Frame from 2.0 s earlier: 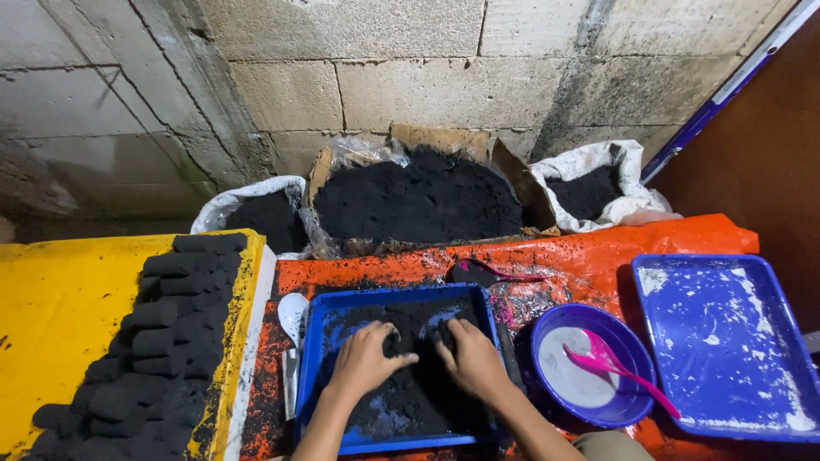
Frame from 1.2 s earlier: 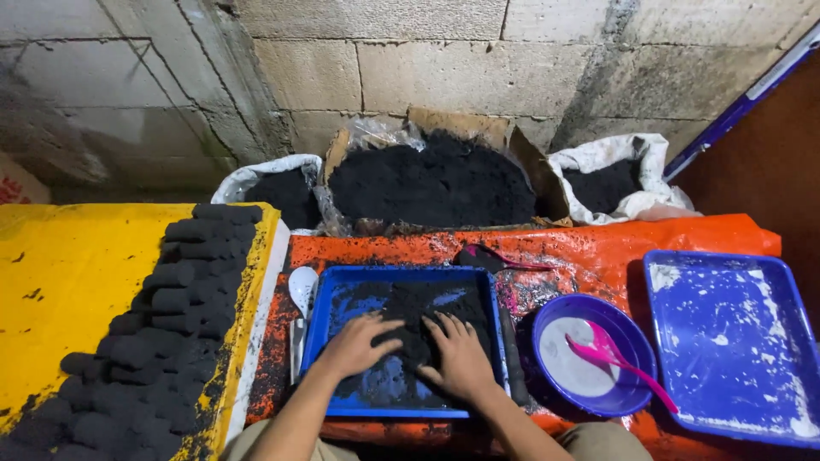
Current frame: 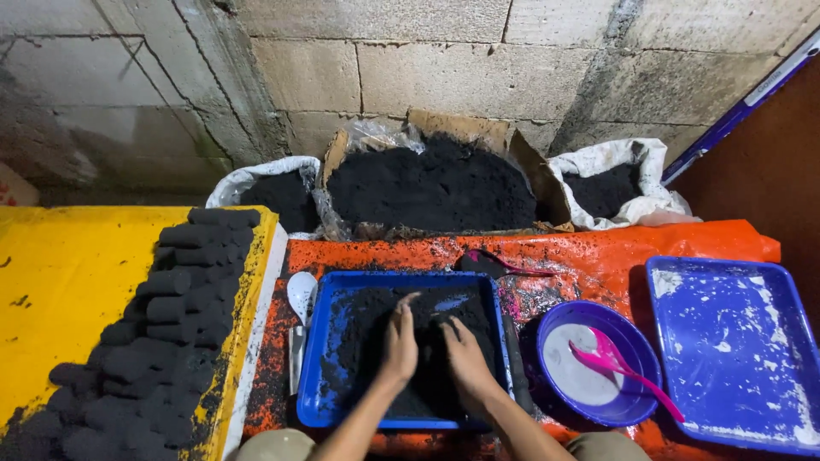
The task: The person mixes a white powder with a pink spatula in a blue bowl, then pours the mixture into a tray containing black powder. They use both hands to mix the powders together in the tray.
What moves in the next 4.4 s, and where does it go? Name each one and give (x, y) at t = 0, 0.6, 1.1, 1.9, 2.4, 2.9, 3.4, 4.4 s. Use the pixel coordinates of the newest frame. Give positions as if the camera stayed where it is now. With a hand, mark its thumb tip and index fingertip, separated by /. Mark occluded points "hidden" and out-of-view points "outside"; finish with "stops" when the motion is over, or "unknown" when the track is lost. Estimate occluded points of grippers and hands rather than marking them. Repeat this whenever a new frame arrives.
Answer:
left hand: (403, 308)/(420, 294) (425, 299)/(432, 321) (416, 283)/(409, 324) (391, 278)/(407, 309) (408, 283)/(429, 299) (402, 282)/(427, 289) (386, 277)/(411, 290) (431, 297)/(408, 334)
right hand: (443, 322)/(428, 315) (435, 310)/(436, 328) (447, 301)/(442, 309) (441, 313)/(447, 285) (404, 344)/(421, 288) (403, 344)/(419, 292) (398, 349)/(412, 298) (428, 364)/(450, 305)

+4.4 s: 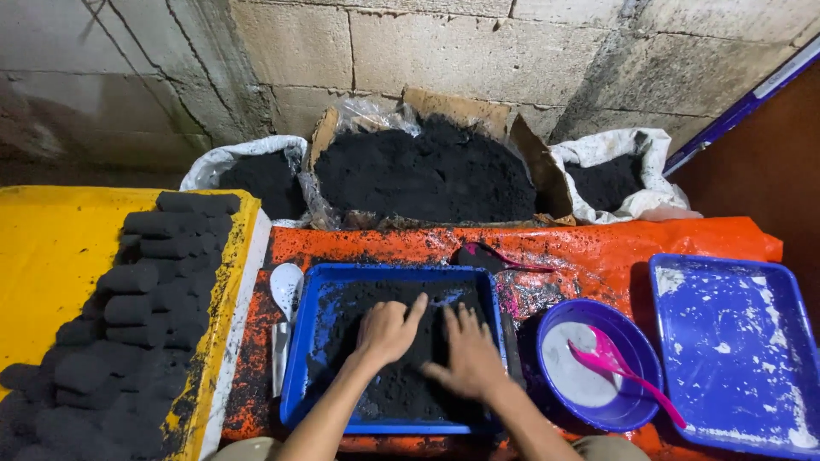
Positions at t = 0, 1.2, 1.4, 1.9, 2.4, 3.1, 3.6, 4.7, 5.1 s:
left hand: (426, 298)/(400, 337) (415, 313)/(394, 344) (407, 311)/(395, 347) (410, 300)/(392, 344) (406, 309)/(411, 305) (400, 331)/(400, 310) (396, 365)/(336, 338) (373, 338)/(372, 348) (362, 306)/(364, 349)
right hand: (420, 369)/(445, 305) (444, 335)/(455, 347) (444, 335)/(452, 346) (439, 327)/(448, 347) (452, 330)/(446, 314) (396, 399)/(400, 326) (445, 355)/(427, 337) (437, 359)/(439, 357) (447, 351)/(445, 350)

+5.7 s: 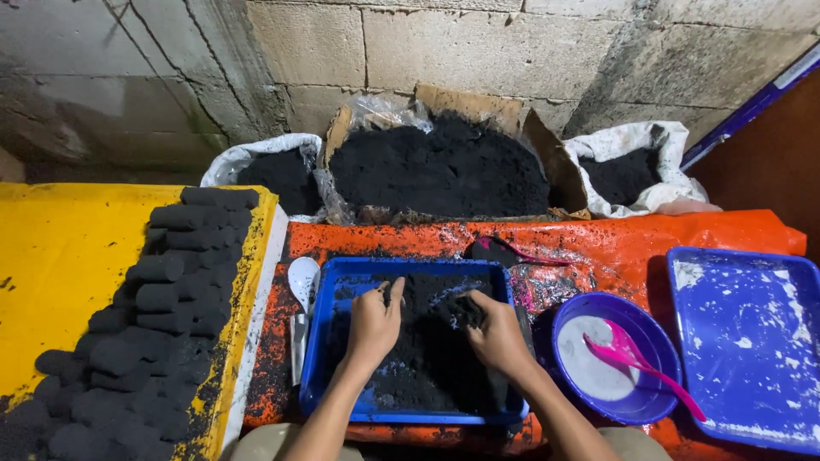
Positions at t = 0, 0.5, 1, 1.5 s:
left hand: (396, 281)/(400, 314) (400, 289)/(409, 308) (400, 278)/(400, 323) (418, 286)/(409, 311)
right hand: (464, 323)/(458, 311) (471, 321)/(466, 301) (465, 307)/(465, 292) (467, 335)/(449, 320)

